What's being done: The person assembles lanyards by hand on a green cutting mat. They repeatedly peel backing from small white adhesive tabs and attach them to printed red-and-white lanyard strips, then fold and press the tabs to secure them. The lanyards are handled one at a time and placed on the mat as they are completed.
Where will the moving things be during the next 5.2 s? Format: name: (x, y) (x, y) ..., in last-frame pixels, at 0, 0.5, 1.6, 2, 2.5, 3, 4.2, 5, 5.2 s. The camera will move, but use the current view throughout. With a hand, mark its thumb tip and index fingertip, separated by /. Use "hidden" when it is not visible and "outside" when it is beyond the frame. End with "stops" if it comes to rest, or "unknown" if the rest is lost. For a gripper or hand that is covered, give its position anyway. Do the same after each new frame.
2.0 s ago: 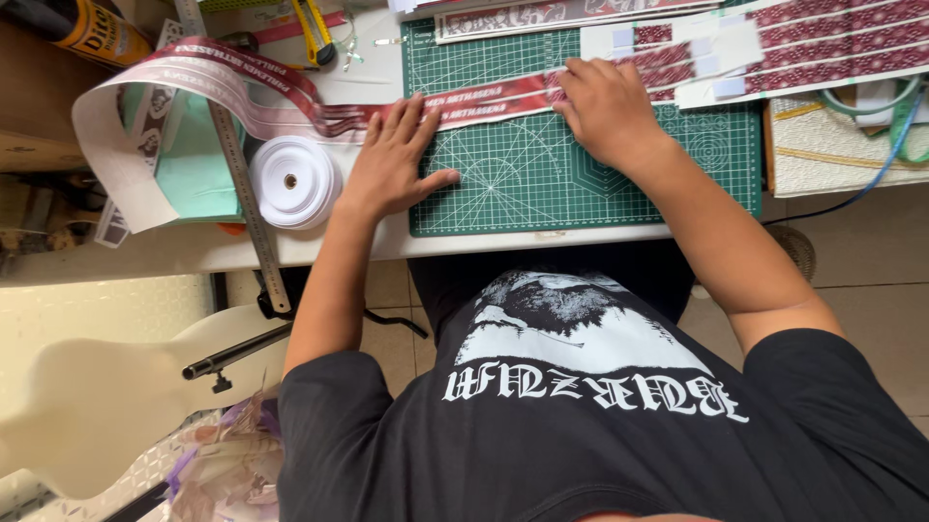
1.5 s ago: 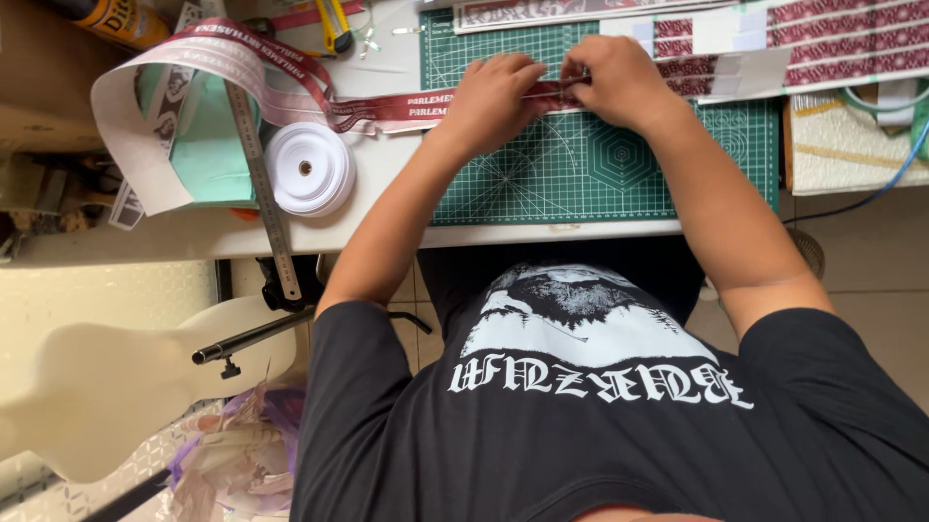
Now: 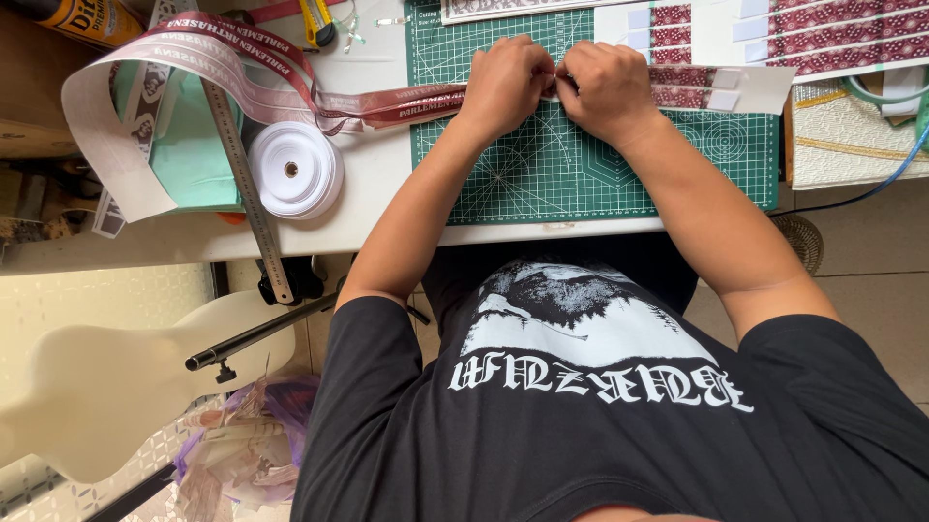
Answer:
red printed lanyard: (386, 113) (393, 140) (401, 134) (401, 129) (398, 112) (398, 105) (399, 108) (393, 111) (391, 119)
long paper strip with red lanyard print: (314, 113) (335, 131) (336, 126) (336, 123) (327, 117) (325, 114) (325, 119) (323, 126) (320, 134)
left hand: (543, 75)/(545, 74) (539, 70)/(535, 70) (543, 79)/(544, 79) (542, 80)/(548, 74) (543, 77)/(544, 58) (545, 69)/(545, 63) (539, 95)/(538, 92) (528, 105)/(526, 102) (527, 87)/(525, 79)
right hand: (561, 76)/(571, 80) (554, 74)/(561, 74) (563, 74)/(571, 87) (568, 73)/(570, 80) (567, 66)/(566, 65) (563, 67)/(564, 67) (555, 71)/(562, 67) (555, 88)/(557, 73) (556, 114)/(556, 99)

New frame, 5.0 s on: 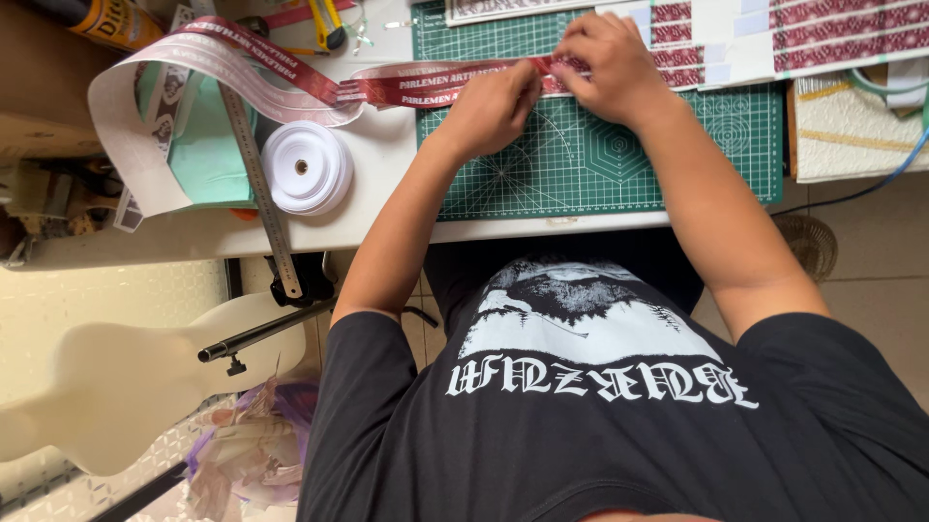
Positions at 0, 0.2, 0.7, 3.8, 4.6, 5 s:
red printed lanyard: (395, 100) (393, 108) (354, 33) (453, 14) (393, 28) (381, 27)
long paper strip with red lanyard print: (325, 115) (322, 122) (314, 99) (374, 63) (304, 61) (294, 52)
left hand: (531, 94)/(528, 91) (529, 75)/(528, 67) (538, 122)/(549, 112) outside (424, 108)/(416, 84) (559, 49)/(562, 37)
right hand: (558, 77)/(560, 62) (558, 103)/(558, 88) (557, 83)/(559, 75) (575, 70)/(581, 40) (582, 65)/(586, 41) (571, 59)/(574, 41)

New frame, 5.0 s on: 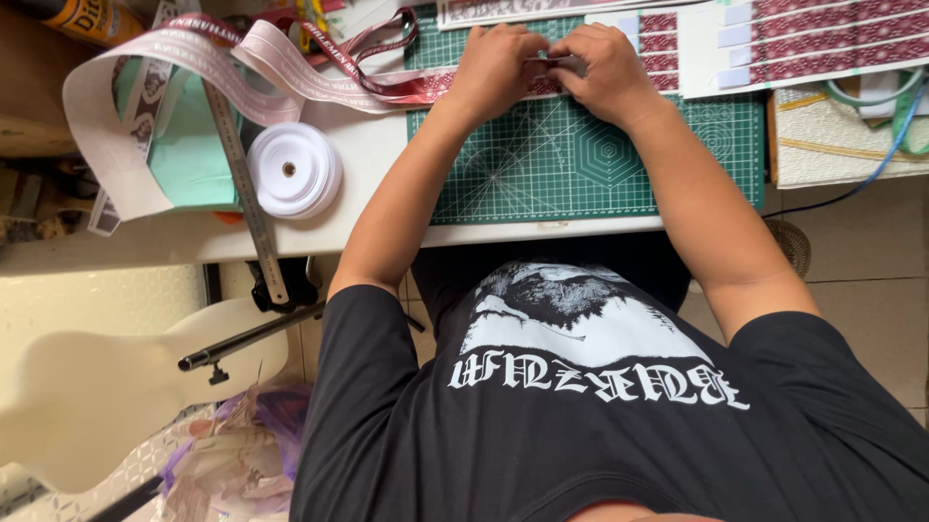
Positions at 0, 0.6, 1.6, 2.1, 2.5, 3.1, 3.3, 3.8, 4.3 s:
left hand: (542, 65)/(545, 54) (541, 77)/(531, 76) (543, 67)/(535, 72) (536, 80)/(532, 62) (532, 79)/(527, 67) (518, 135)/(513, 127) (515, 109)/(515, 100) (522, 119)/(522, 107) (520, 123)/(519, 121)
right hand: (553, 75)/(556, 58) (558, 88)/(565, 83) (552, 70)/(549, 64) (555, 67)/(553, 58) (545, 81)/(548, 79) (545, 93)/(548, 79) (547, 102)/(547, 71) (545, 102)/(541, 91) (549, 76)/(552, 72)

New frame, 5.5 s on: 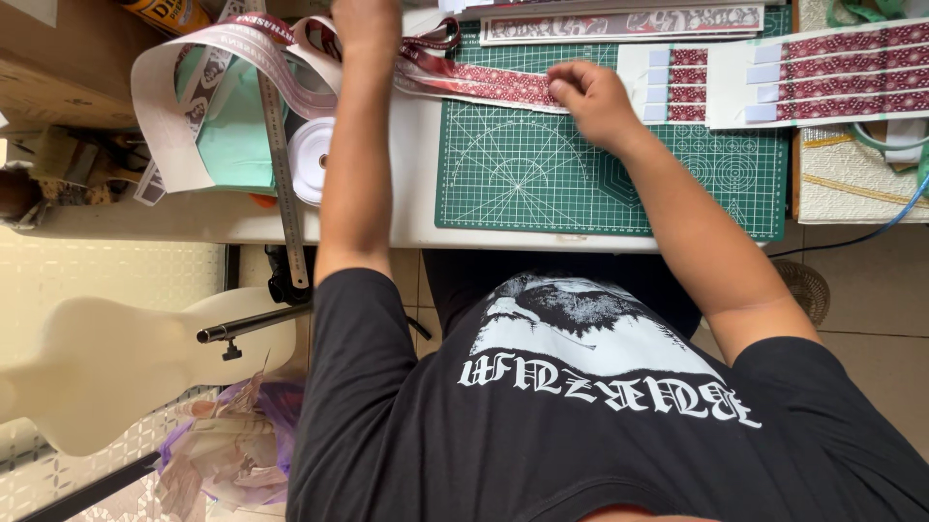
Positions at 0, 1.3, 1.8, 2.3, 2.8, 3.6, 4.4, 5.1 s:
red printed lanyard: (421, 43) (574, 61) (616, 59) (645, 73) (786, 99) (817, 105) (545, 94) (596, 70)
long paper strip with red lanyard print: (319, 64) (333, 48) stops
right hand: (553, 85)/(548, 74) (608, 67)/(615, 71) (790, 48)/(798, 64) (882, 68)/(883, 87) (599, 100)/(596, 85) (627, 117)/(620, 117) (650, 79)/(648, 89) (645, 67)/(639, 78)

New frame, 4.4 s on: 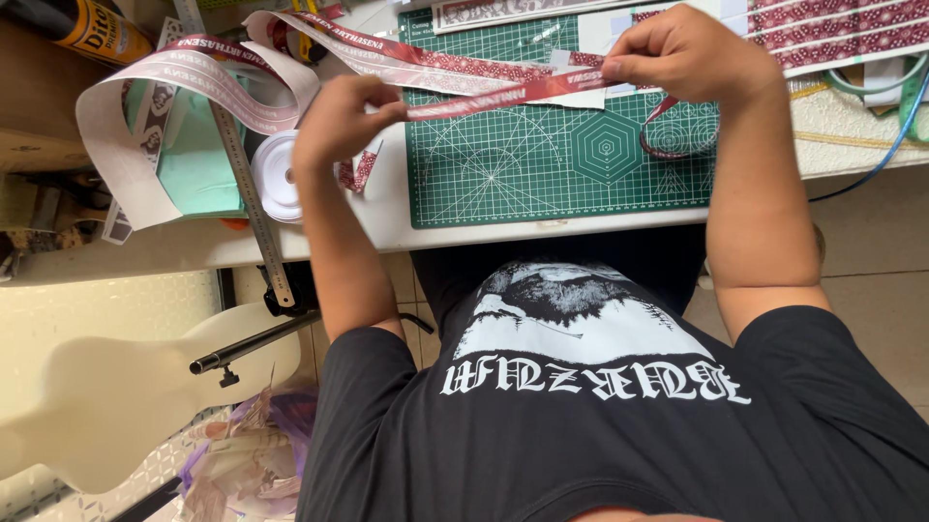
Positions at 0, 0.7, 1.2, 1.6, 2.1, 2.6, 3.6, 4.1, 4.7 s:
red printed lanyard: (508, 96) (555, 67) (488, 93) (414, 114) (476, 73) (415, 125) (413, 119) (546, 86) (542, 64)
left hand: (405, 106)/(397, 100) (514, 72)/(510, 65) (445, 108)/(431, 74) (555, 71)/(551, 68) (454, 66)/(453, 77) (424, 81)/(428, 68) (568, 74)/(556, 90) (525, 83)/(517, 96) (495, 70)/(489, 80)
right hand: (608, 71)/(609, 80) (603, 59)/(599, 70) (605, 53)/(603, 57) (570, 73)/(568, 77) (624, 55)/(621, 52) (662, 47)/(663, 45) (623, 74)/(606, 59) (720, 68)/(735, 42) (655, 49)/(653, 56)

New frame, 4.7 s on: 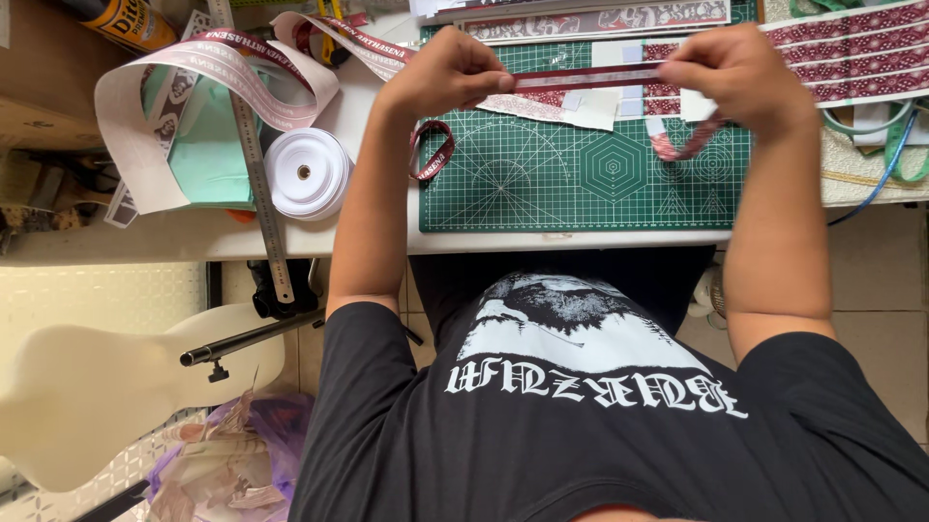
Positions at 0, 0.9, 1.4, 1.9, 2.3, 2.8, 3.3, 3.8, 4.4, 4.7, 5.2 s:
red printed lanyard: (559, 80) (663, 88) (582, 80) (623, 94) (717, 92) (695, 74) (680, 53) (582, 63) (565, 116) (592, 126) (634, 63)
left hand: (514, 82)/(506, 91) (546, 98)/(539, 106) (488, 86)/(479, 93) (505, 96)/(496, 102) (516, 92)/(505, 99) (469, 79)/(463, 89) (468, 103)/(467, 58) (565, 95)/(582, 60) (563, 102)/(575, 77) (647, 65)/(652, 41) (565, 45)/(566, 33)
right hand: (669, 73)/(666, 79) (552, 108)/(550, 97) (688, 76)/(693, 86) (709, 87)/(725, 57) (577, 87)/(582, 101) (706, 70)/(708, 84) (713, 56)/(698, 48) (673, 86)/(663, 61) (648, 157)/(647, 100) (575, 97)/(585, 67) (696, 83)/(685, 72)

